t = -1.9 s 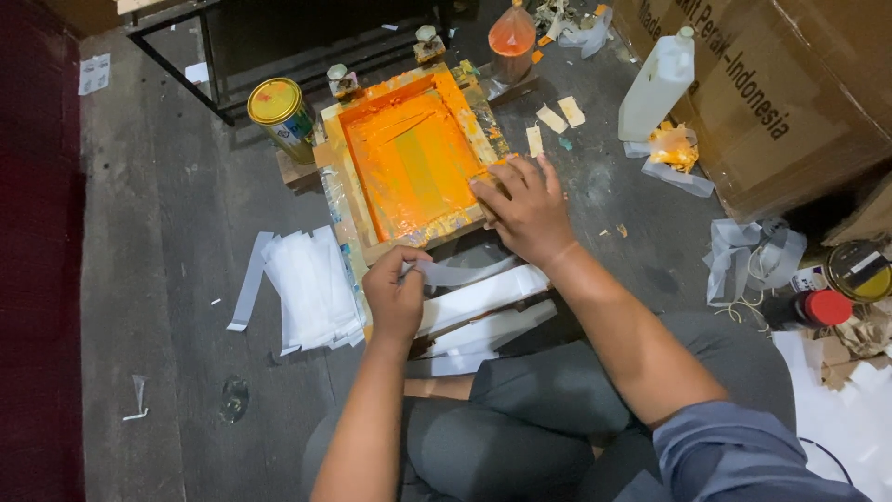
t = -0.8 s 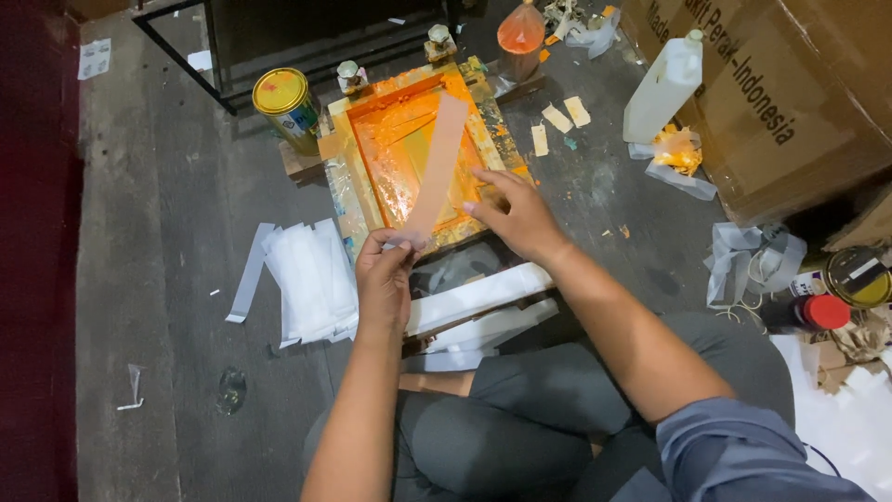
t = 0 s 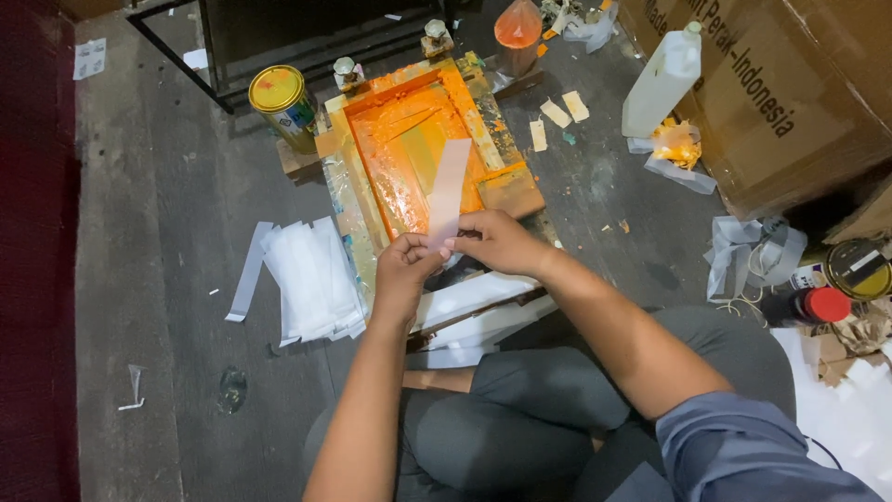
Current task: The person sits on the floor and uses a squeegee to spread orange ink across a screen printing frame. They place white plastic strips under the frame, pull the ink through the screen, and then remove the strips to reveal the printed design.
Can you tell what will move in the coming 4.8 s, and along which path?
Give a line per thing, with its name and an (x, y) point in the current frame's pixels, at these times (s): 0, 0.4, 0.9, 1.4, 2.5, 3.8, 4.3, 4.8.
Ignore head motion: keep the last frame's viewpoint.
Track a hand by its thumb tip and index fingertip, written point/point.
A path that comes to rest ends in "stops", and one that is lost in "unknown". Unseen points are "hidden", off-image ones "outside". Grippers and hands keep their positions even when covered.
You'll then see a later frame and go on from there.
translucent plastic strip: (446, 198) (449, 201) (466, 197) (484, 218) (490, 225) (489, 203) (479, 191) (439, 174)
left hand: (447, 253)/(434, 243) (452, 258)/(440, 249) (462, 273)/(452, 259) (467, 290)/(460, 277) (485, 294)/(469, 284) (463, 279)/(468, 248) (459, 271)/(460, 235) (446, 255)/(432, 212)
right hand: (450, 247)/(450, 249) (452, 236)/(450, 243) (465, 213)/(470, 225) (484, 179)/(487, 190) (505, 165)/(515, 143) (508, 165)/(509, 150) (490, 182)/(490, 161) (467, 226)/(456, 196)

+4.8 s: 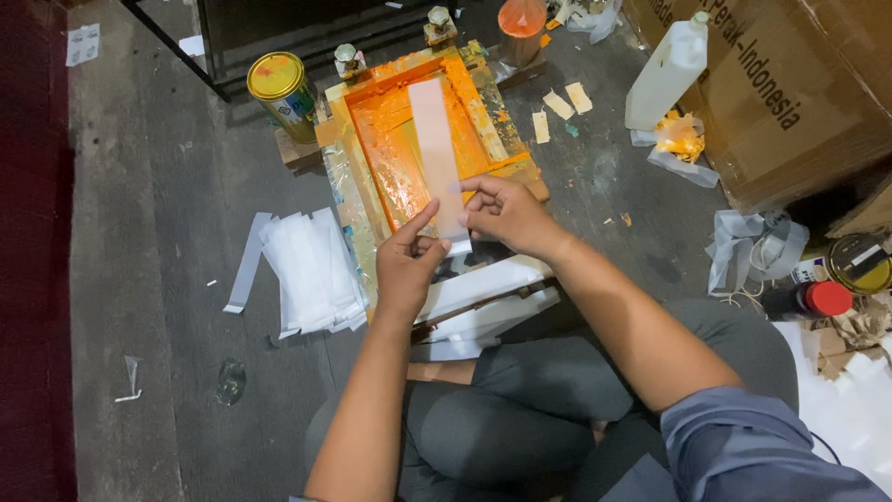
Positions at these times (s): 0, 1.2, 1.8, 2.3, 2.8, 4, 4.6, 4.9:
translucent plastic strip: (439, 165) (468, 185) (472, 191) (442, 203) (365, 209) (310, 259) (306, 258) hidden
left hand: (446, 248)/(432, 204) (447, 263)/(455, 220) (432, 267)/(457, 233) (401, 261)/(420, 251) (335, 276)/(351, 262) (324, 300)/(329, 301) (316, 291)/(311, 287) (317, 273)/(300, 260)
right hand: (467, 218)/(456, 188) (484, 188)/(484, 170) (499, 169)/(501, 167) (472, 187)/(477, 183) (394, 182)/(392, 174) (307, 226)/(306, 229) (319, 243)/(301, 240) (338, 237)/(321, 227)

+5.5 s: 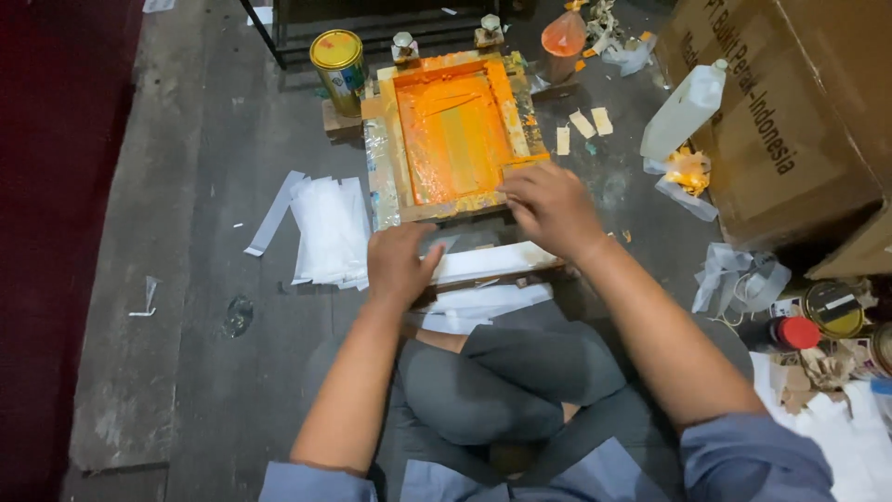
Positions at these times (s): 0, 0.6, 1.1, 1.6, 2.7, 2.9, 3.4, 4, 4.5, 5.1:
translucent plastic strip: hidden hidden hidden (478, 256) (460, 236) (463, 243) (460, 244) (467, 243) (485, 200) (497, 235)
left hand: (440, 246)/(431, 228) (458, 278)/(447, 251) (451, 273)/(446, 248) (454, 272)/(441, 246) (418, 229)/(410, 221) (423, 230)/(415, 222) (420, 228)/(411, 216) (428, 221)/(420, 208) (473, 257)/(470, 249) (471, 284)/(468, 279)
right hand: (511, 202)/(501, 192) (513, 273)/(504, 244) (521, 265)/(502, 241) (512, 246)/(498, 234) (511, 247)/(505, 248) (497, 248)/(491, 243) (499, 252)/(489, 250) (489, 253)/(475, 228) (485, 226)/(491, 215) (532, 181)/(536, 174)

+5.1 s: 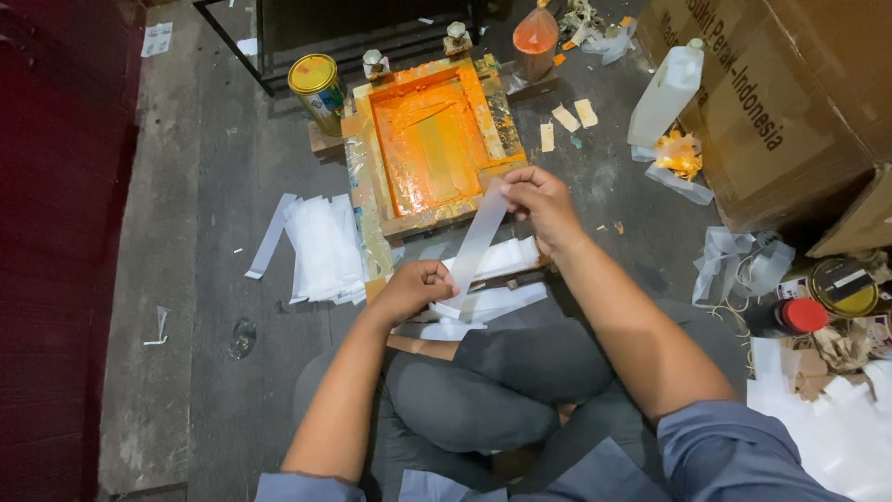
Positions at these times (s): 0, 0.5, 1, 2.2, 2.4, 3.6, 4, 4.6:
translucent plastic strip: (474, 244) (466, 239) (476, 221) (469, 215) (470, 216) (492, 212) (491, 242) (492, 266)
left hand: (452, 294)/(450, 289) (429, 256)/(440, 277) (438, 271)/(435, 246) (440, 266)/(434, 237) (440, 269)/(434, 241) (427, 240)/(423, 226) (409, 237)/(394, 205) (411, 236)/(406, 217)
right hand: (502, 188)/(507, 181) (505, 181)/(504, 171) (513, 181)/(513, 158) (500, 197)/(499, 185) (506, 190)/(507, 182) (489, 224)/(508, 165) (497, 245)/(488, 224) (503, 264)/(488, 250)

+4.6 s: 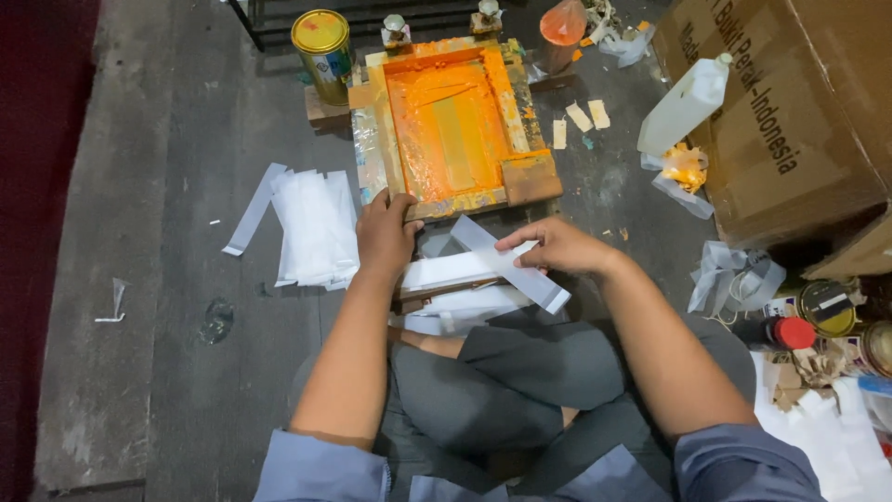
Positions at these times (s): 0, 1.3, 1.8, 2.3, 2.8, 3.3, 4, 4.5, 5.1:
translucent plastic strip: (507, 264) (463, 226) (469, 226) (460, 226) hidden hidden hidden hidden hidden
wooden squeegee: (530, 177) (530, 177) (530, 177) (530, 177) (530, 177) (530, 177) (530, 172) (517, 151) (450, 128)
left hand: (418, 224)/(415, 204) (409, 200)/(406, 180) (409, 203)/(405, 181) (408, 203)/(403, 181) (408, 203)/(403, 180) (409, 204)/(404, 182) (418, 222)/(413, 198) (415, 219)/(398, 192) (406, 220)/(394, 192)
right hand: (520, 263)/(503, 247) (465, 221)/(482, 221) (473, 236)/(475, 210) (456, 237)/(465, 217) (439, 209)/(466, 206) (474, 227)/(472, 218) (526, 207)/(517, 165) (524, 162)/(514, 145) (451, 132)/(444, 125)

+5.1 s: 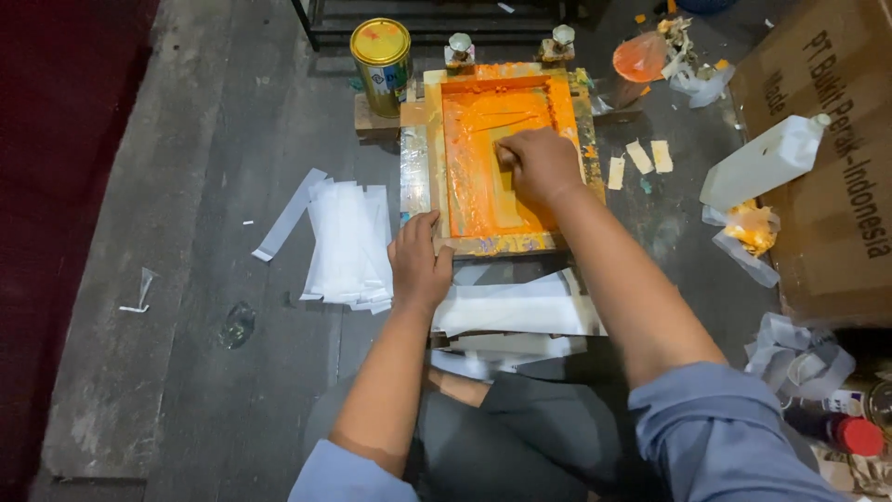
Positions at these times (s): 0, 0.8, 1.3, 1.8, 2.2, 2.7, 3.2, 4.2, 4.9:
wooden squeegee: (507, 153) (524, 234) (524, 210) (513, 157) (523, 232) (523, 190) (515, 189) (519, 166) (524, 225)
left hand: (448, 245)/(439, 213) (457, 239)/(443, 211) (461, 255)/(444, 225) (464, 241)/(449, 225) (464, 248)/(449, 228) (468, 250)/(451, 230) stops
right hand: (508, 158)/(501, 149) (533, 250)/(515, 222) (529, 211)/(517, 208) (512, 180)/(514, 167) (529, 242)/(523, 236) (520, 190)/(521, 190) (507, 191)/(508, 181) (517, 169)/(512, 165) (527, 229)/(524, 235)

